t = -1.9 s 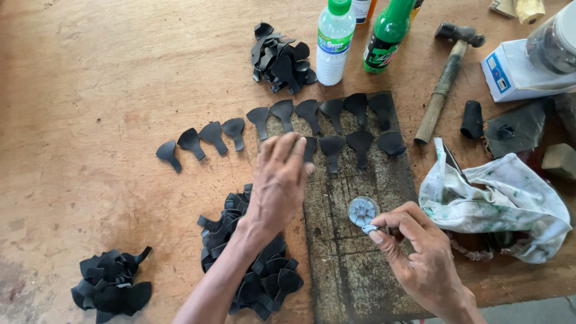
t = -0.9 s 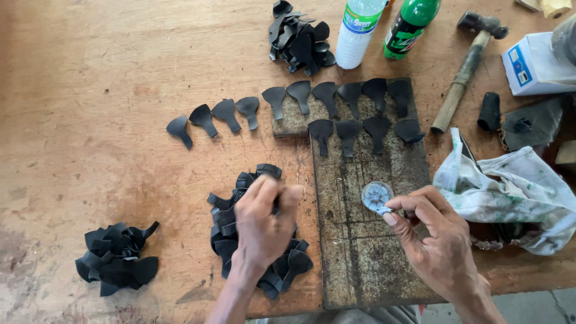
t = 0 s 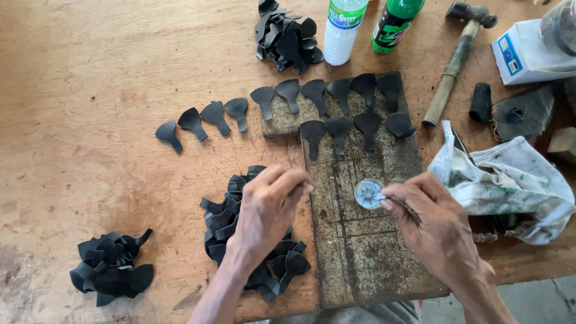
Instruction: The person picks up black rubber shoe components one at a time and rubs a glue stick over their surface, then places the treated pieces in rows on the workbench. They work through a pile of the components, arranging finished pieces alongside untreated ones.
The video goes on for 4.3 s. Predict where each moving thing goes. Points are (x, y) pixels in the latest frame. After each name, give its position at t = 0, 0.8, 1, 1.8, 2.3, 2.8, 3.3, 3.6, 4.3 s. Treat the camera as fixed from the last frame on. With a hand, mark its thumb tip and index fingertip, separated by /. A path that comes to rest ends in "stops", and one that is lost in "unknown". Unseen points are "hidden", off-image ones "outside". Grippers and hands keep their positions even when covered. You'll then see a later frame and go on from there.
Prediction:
small light-blue glue applicator: (380, 196) (368, 196) (367, 195) (367, 193) (374, 188) (365, 191) (356, 190) stops
black fan-shaped rubber piece: hidden (276, 226) (277, 225) (311, 228) (324, 230) (339, 207) (339, 209) (339, 208) (334, 206)
left hand: (310, 181)/(309, 176) (283, 237)/(270, 209) (280, 233)/(271, 205) (311, 235)/(316, 219) (312, 228)/(320, 215) (328, 215)/(331, 201) (331, 216)/(332, 199) (331, 215)/(333, 198) (325, 213)/(328, 197)
right hand: (384, 208)/(382, 196) (368, 200)/(369, 190) (372, 200)/(374, 190) (373, 199)/(373, 187) (374, 193)/(379, 186) (366, 196)/(367, 191) (356, 196)/(357, 192) stops

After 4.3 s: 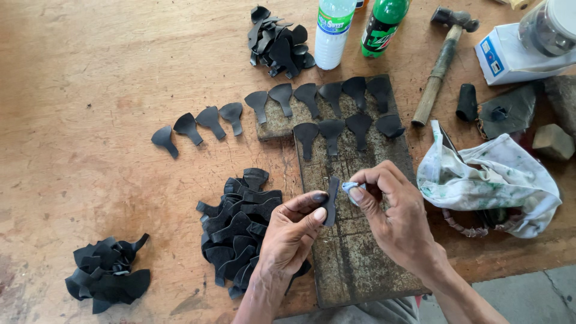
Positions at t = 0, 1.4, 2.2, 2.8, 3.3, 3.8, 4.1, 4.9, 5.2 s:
small light-blue glue applicator: (349, 186) (333, 208) (334, 200) (329, 201) (326, 203) (339, 195) (335, 195) (329, 203) (322, 219)
black fan-shaped rubber piece: (329, 204) (322, 199) (315, 208) (311, 206) (308, 202) (322, 216) (322, 221) (319, 216) (312, 210)
left hand: (321, 211)/(323, 196) (313, 208)/(311, 192) (313, 213)/(310, 192) (312, 209)/(304, 198) (309, 205)/(301, 194) (316, 213)/(314, 191) (317, 215)/(317, 193) (314, 210)/(314, 191) (309, 208)/(306, 190)
right hand: (351, 193)/(352, 188) (336, 216)/(338, 209) (339, 207)/(340, 201) (334, 210)/(337, 203) (329, 211)/(332, 204) (341, 202)/(343, 195) (337, 201)/(338, 193) (334, 211)/(337, 203) (326, 226)/(329, 217)

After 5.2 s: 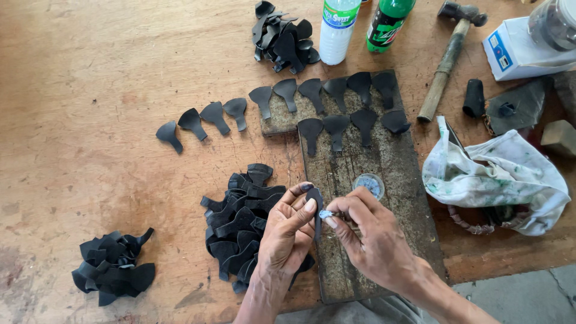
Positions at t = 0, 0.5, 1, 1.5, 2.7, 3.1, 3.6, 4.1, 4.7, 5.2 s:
small light-blue glue applicator: (326, 214) (327, 211) (325, 229) (337, 226) (373, 183) (361, 186) (367, 184) (367, 183) (346, 183) (346, 188)
black fan-shaped rubber piece: (315, 205) (315, 206) (312, 199) (302, 178) (284, 128) stops
black fan-shaped rubber piece: (259, 173) (259, 173) (259, 173) hidden (260, 180) (288, 196) (305, 192) (326, 204) (336, 213) (332, 208)
left hand: (312, 203)/(310, 185) (311, 203)/(306, 185) (308, 198)/(299, 181) (297, 181)/(286, 162) (270, 184)/(256, 176) (273, 202)/(284, 188) (297, 206)/(298, 191) (318, 210)/(313, 193) (327, 216)/(330, 197) (323, 213)/(326, 194)
right hand: (329, 221)/(332, 212) (329, 221)/(331, 213) (328, 235)/(331, 229) (340, 233)/(340, 227) (379, 194)/(376, 182) (367, 187)/(360, 181) (371, 189)/(372, 179) (367, 189)/(369, 183) (348, 188)/(349, 185) (346, 194)/(348, 189)

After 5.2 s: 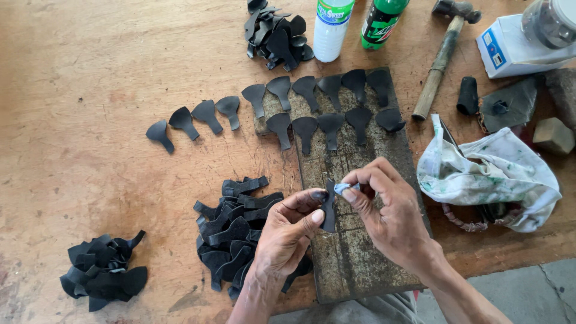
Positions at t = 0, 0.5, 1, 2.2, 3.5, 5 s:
small light-blue glue applicator: (343, 188) (332, 202) (330, 205) (331, 196) (336, 198) (326, 203)
black fan-shaped rubber piece: (328, 209) (324, 203) (323, 205) (318, 199) (318, 213) (310, 199)
left hand: (319, 213)/(323, 194) (315, 210)/(317, 190) (315, 210)/(316, 191) (310, 203)/(309, 186) (318, 212)/(317, 186) (308, 200)/(308, 179)
right hand: (343, 195)/(345, 189) (334, 208)/(335, 201) (333, 210)/(334, 203) (333, 204)/(334, 199) (342, 206)/(342, 201) (330, 211)/(333, 206)

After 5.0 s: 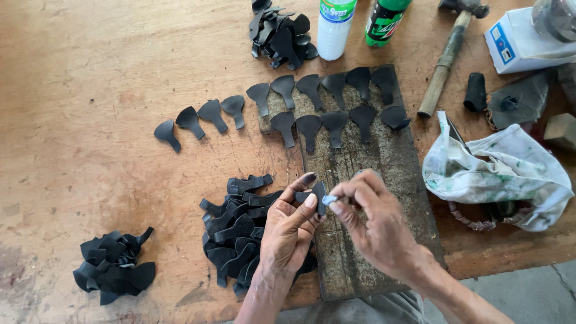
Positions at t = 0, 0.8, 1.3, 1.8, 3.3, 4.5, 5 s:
small light-blue glue applicator: (329, 200) (339, 196) (334, 204) (332, 203) (325, 195) (319, 212) (330, 200)
left hand: (311, 197)/(312, 176) (316, 206)/(312, 196) (314, 207)/(316, 196) (312, 204)/(312, 194) (311, 197)/(313, 184) (304, 195)/(301, 185) (307, 196)/(308, 185)
right hand: (333, 208)/(336, 202) (340, 202)/(344, 194) (337, 207)/(338, 202) (333, 210)/(337, 204) (327, 204)/(330, 195) (321, 220)/(325, 214) (329, 209)/(332, 201)

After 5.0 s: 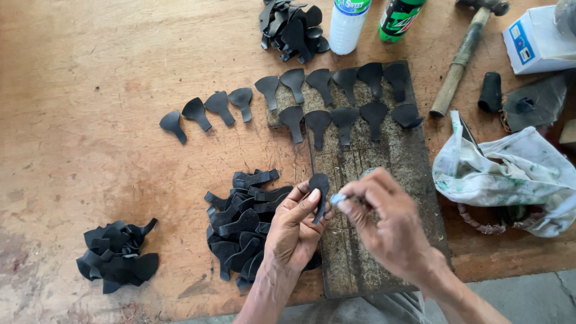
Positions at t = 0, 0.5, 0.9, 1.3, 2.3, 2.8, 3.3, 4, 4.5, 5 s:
small light-blue glue applicator: (338, 198) (344, 202) (349, 207) (358, 206) (369, 180) (371, 182) (380, 183) (370, 181) (357, 179) (357, 176)
black fan-shaped rubber piece: (320, 192) (300, 186) (265, 132) stops
black fan-shaped rubber piece: hidden hidden hidden hidden (278, 200) (301, 200) (313, 208) (346, 207) (342, 208) (340, 206)
left hand: (314, 193)/(315, 182) (297, 193)/(290, 179) (260, 134)/(256, 126) (255, 130)/(245, 116) (285, 209)/(278, 192) (296, 230)/(307, 217) (319, 229)/(325, 215) (339, 209)/(340, 194) (334, 211)/(338, 187) (332, 209)/(337, 187)
right hand: (337, 207)/(341, 199) (347, 210)/(350, 201) (352, 214)/(353, 205) (364, 215)/(364, 205) (372, 187)/(368, 178) (378, 187)/(374, 178) (385, 191)/(382, 179) (372, 187)/(368, 184) (359, 181)/(358, 180) (358, 182)/(359, 178)

